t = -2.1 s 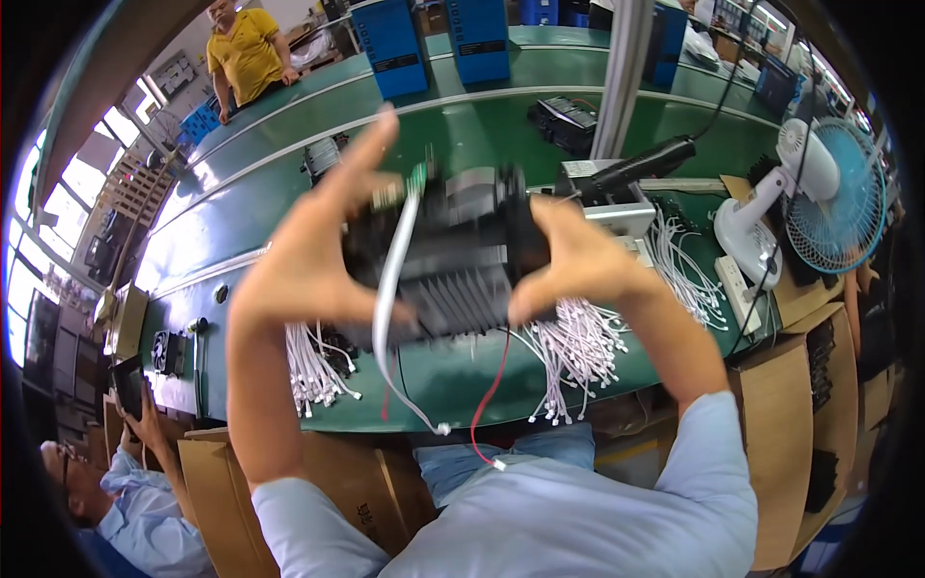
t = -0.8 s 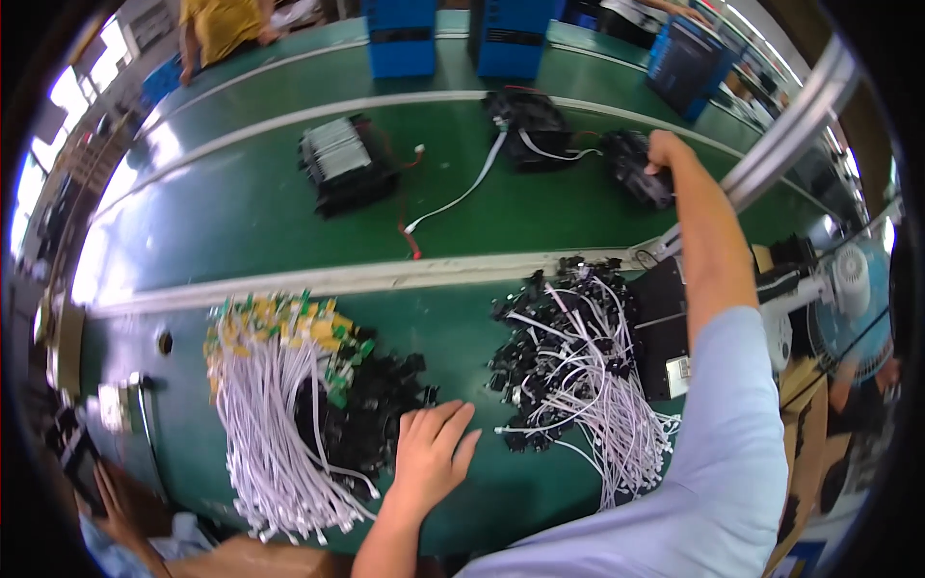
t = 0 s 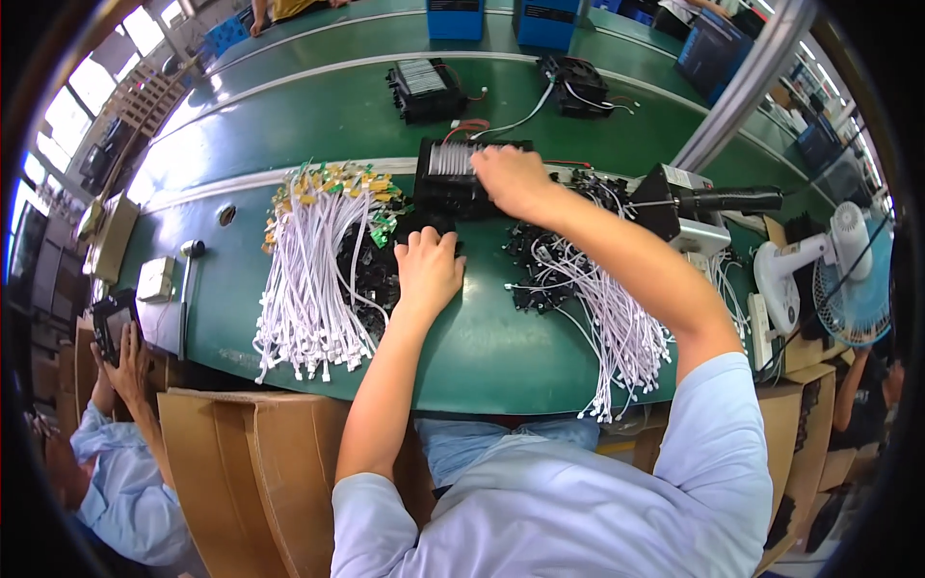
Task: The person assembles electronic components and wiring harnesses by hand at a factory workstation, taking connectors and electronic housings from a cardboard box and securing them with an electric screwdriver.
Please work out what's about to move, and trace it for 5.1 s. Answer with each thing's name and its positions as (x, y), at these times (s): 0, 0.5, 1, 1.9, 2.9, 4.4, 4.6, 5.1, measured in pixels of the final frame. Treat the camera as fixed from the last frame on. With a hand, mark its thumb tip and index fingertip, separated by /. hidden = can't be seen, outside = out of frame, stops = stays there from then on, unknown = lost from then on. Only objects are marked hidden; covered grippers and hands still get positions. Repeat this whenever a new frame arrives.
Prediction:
white cable with black switch: hidden (722, 288) (756, 267) (749, 265) (666, 342) (496, 373) (454, 372) (467, 369)
small black plastic clip: hidden hidden hidden (501, 279) (582, 313) (485, 373) (524, 363) (530, 361)
left hand: (457, 259)/(450, 247) (436, 253)/(429, 245) (444, 259)/(444, 247) (499, 287)/(496, 270) (580, 319)/(580, 295) (483, 380)/(493, 356) (515, 373)/(526, 334) (524, 374)/(521, 317)
right hand: (492, 190)/(486, 164) (718, 278)/(719, 283) (756, 254)/(749, 262) (758, 247)/(760, 260) (693, 332)/(689, 326) (546, 373)/(544, 364) (552, 376)/(543, 365) (553, 385)/(543, 362)

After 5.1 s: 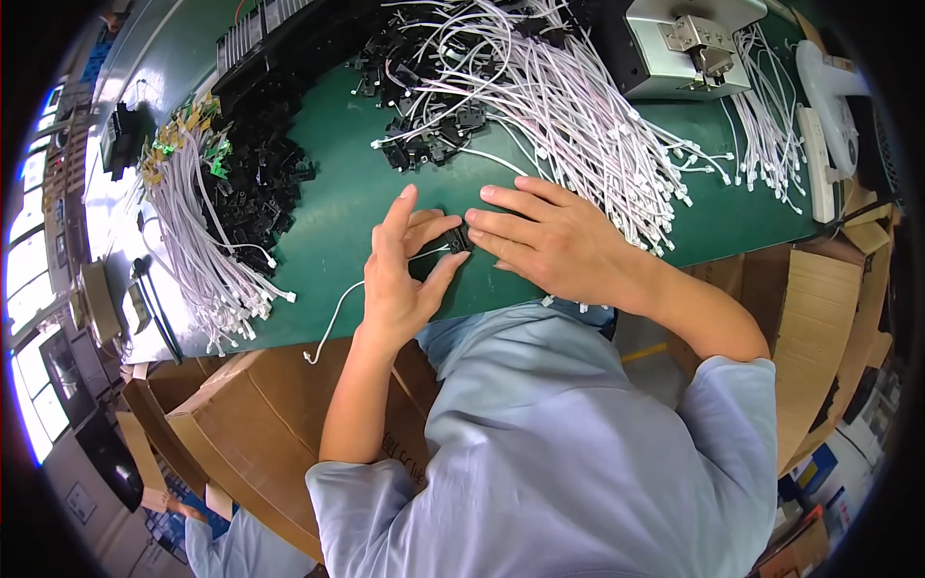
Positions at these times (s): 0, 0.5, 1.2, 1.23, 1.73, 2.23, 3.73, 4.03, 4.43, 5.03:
black plastic housing with heat sink: hidden hidden hidden hidden outside hidden (273, 494) (257, 451) (239, 406) (282, 377)
white cable with black switch: (361, 283) (357, 288) (375, 278) (376, 279) (470, 295) (656, 267) (561, 312) hidden hidden hidden
small black plastic clip: (457, 238) (461, 239) (473, 240) (476, 240) (551, 275) (714, 249) (472, 204) (475, 180) (453, 170) (452, 146)
white ribbon cable with green circuit board: hidden hidden hidden hidden hidden hidden hidden hidden (199, 142) (59, 319)
left hand: (458, 254)/(410, 185) (452, 256)/(456, 169) (467, 262)/(460, 209) (472, 263)/(463, 213) outside unknown
right hand: (505, 262)/(479, 234) (507, 257)/(478, 239) (485, 276)/(478, 239) (477, 270)/(478, 233) (541, 301)/(526, 258) (707, 285)/(699, 229) (469, 232)/(443, 180) (490, 217)/(474, 163) (471, 194)/(452, 143) (465, 167)/(447, 119)

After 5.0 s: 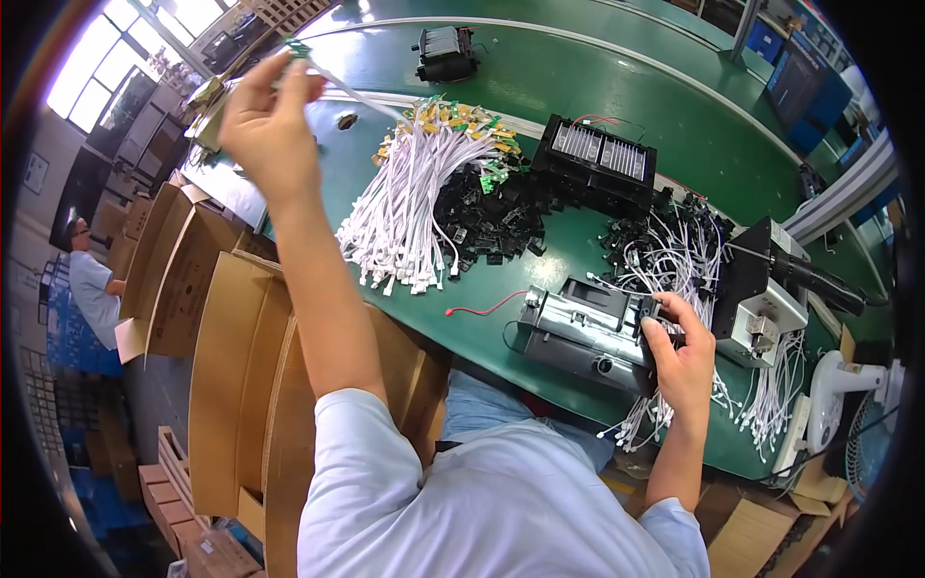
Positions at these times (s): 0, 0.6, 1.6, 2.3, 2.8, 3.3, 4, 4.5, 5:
black plastic housing with heat sink: (590, 335) (627, 341) (655, 351) (657, 351) (654, 351) (644, 340) (628, 339) stops
black electric screwdriver: (817, 282) (817, 282) (822, 273) (865, 385) (857, 343) (862, 324) (784, 232) (789, 245) (802, 250)
white ribbon cable with green circuit board: (347, 90) (629, 388) (604, 393) (604, 391) (602, 389) (609, 384) (607, 383) stops
left hand: (301, 64)/(293, 54) (612, 327)/(626, 308) (604, 323)/(620, 317) (602, 315)/(617, 308) (601, 313)/(614, 306) (612, 322)/(632, 313) (604, 327)/(633, 315) stops
right hand: (651, 323)/(658, 298) (646, 321)/(652, 293) (849, 264)/(844, 262) (871, 438)/(877, 338) (872, 383)/(854, 301) unknown

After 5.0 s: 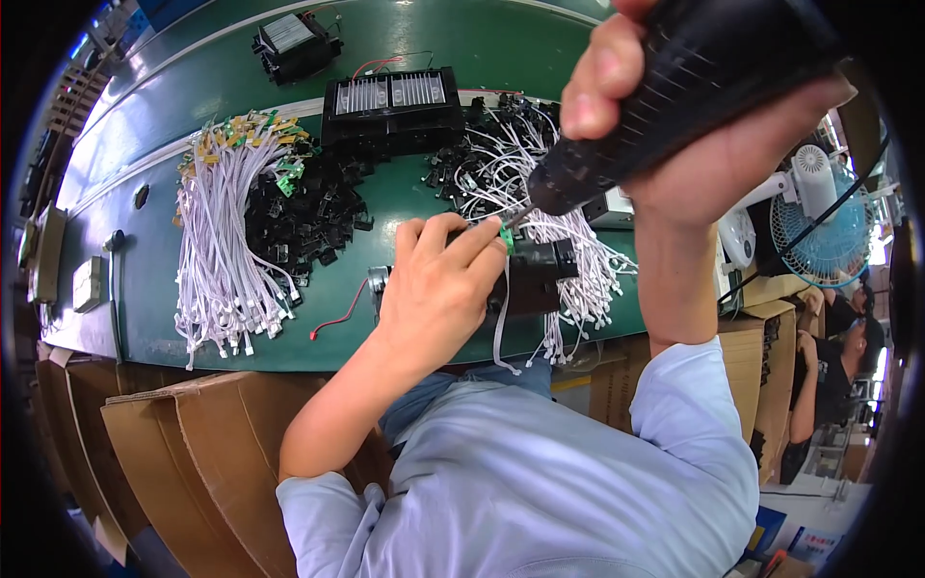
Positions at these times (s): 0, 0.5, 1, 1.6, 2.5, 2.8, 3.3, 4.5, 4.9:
black plastic housing with heat sink: (499, 279) (503, 281) (505, 285) (517, 294) (496, 285) (498, 265) (486, 258) (495, 15) (520, 28)
black electric screwdriver: (679, 94) (696, 141) (666, 146) (691, 160) (671, 104) (678, 116) stops
white cable with black switch: (552, 228) (552, 228) (552, 228) (552, 228) (552, 228) (552, 228) (525, 271) hidden hidden
white ribbon cable with green circuit board: (500, 321) (494, 333) (494, 329) (503, 333) (502, 327) (502, 327) (501, 318) (471, 33) (491, 28)
left hand: (478, 274)/(495, 250) (477, 274)/(495, 249) (484, 278)/(492, 256) (488, 286)/(495, 269) (471, 264)/(468, 194) (475, 269)/(456, 143) (466, 303)/(490, 167) (291, 218)/(271, 184) (302, 239)/(295, 231)

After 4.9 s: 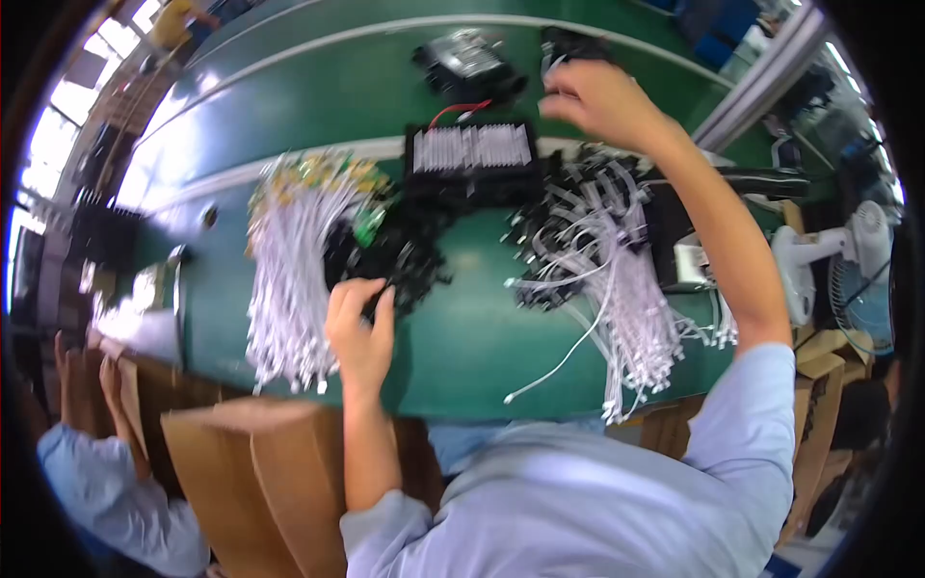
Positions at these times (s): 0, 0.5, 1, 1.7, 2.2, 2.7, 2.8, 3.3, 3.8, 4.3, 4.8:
white cable with black switch: hidden hidden (746, 252) (765, 279) (582, 364) (490, 372) (488, 371) (494, 366) (509, 365) (516, 368) (522, 370)
small black plastic clip: hidden hidden (430, 291) (540, 306) (502, 357) (439, 404) (449, 410) (517, 358) (524, 362) (535, 355) (530, 363)
left hand: (384, 295)/(378, 287) (440, 279)/(438, 276) (423, 281)/(427, 275) (541, 319)/(538, 288) (512, 368)/(478, 324) (444, 405)/(405, 374) (457, 416)/(419, 383) (512, 370)/(511, 322) (516, 374)/(504, 311) (517, 366)/(546, 318) (522, 375)/(532, 327)
right hand: (548, 131)/(559, 116) (608, 351)/(615, 335) (750, 246)/(750, 248) (793, 255)/(784, 256) (626, 345)/(626, 336) (550, 371)/(547, 352) (545, 372)/(544, 355) (544, 382)/(540, 364) (548, 390)/(536, 365) (557, 375)/(531, 367) (551, 378)/(550, 351)

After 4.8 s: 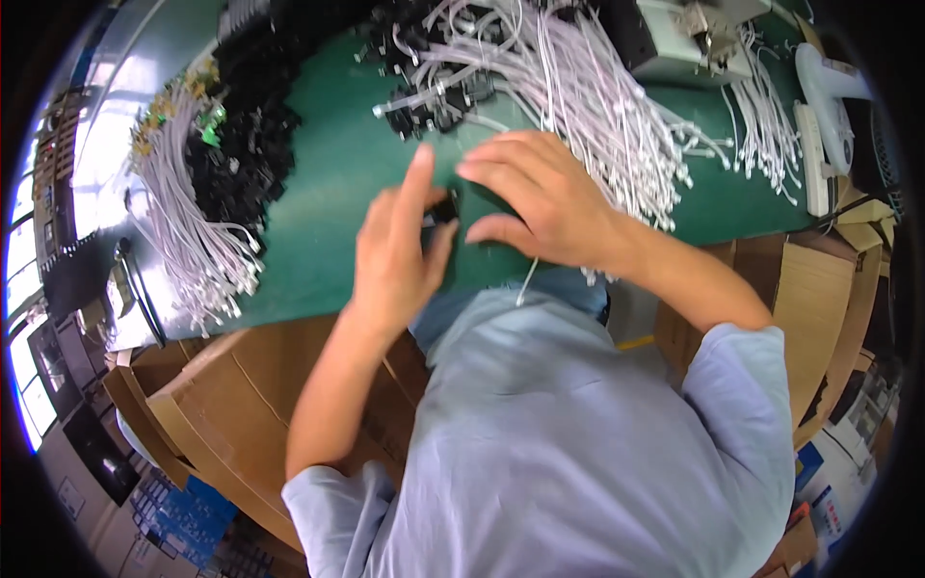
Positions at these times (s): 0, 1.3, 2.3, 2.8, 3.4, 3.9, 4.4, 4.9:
black plastic housing with heat sink: hidden hidden (374, 264) (271, 322) (243, 358) (227, 271) (256, 280) (311, 327)
white cable with black switch: (431, 224) hidden (781, 203) (725, 76) hidden hidden hidden hidden
small black plastic clip: (442, 211) (685, 244) (839, 171) (466, 101) (512, 105) (494, 99) (477, 88) (472, 82)
white ribbon cable with green circuit board: hidden hidden hidden hidden hidden (188, 91) (151, 85) hidden
right hand: (482, 227)/(466, 187) (694, 273)/(645, 248) (857, 227)/(840, 114) (478, 141)/(463, 72) (514, 134)/(499, 83) (499, 126)/(490, 75) (494, 116)/(480, 65) (486, 106)/(462, 58)

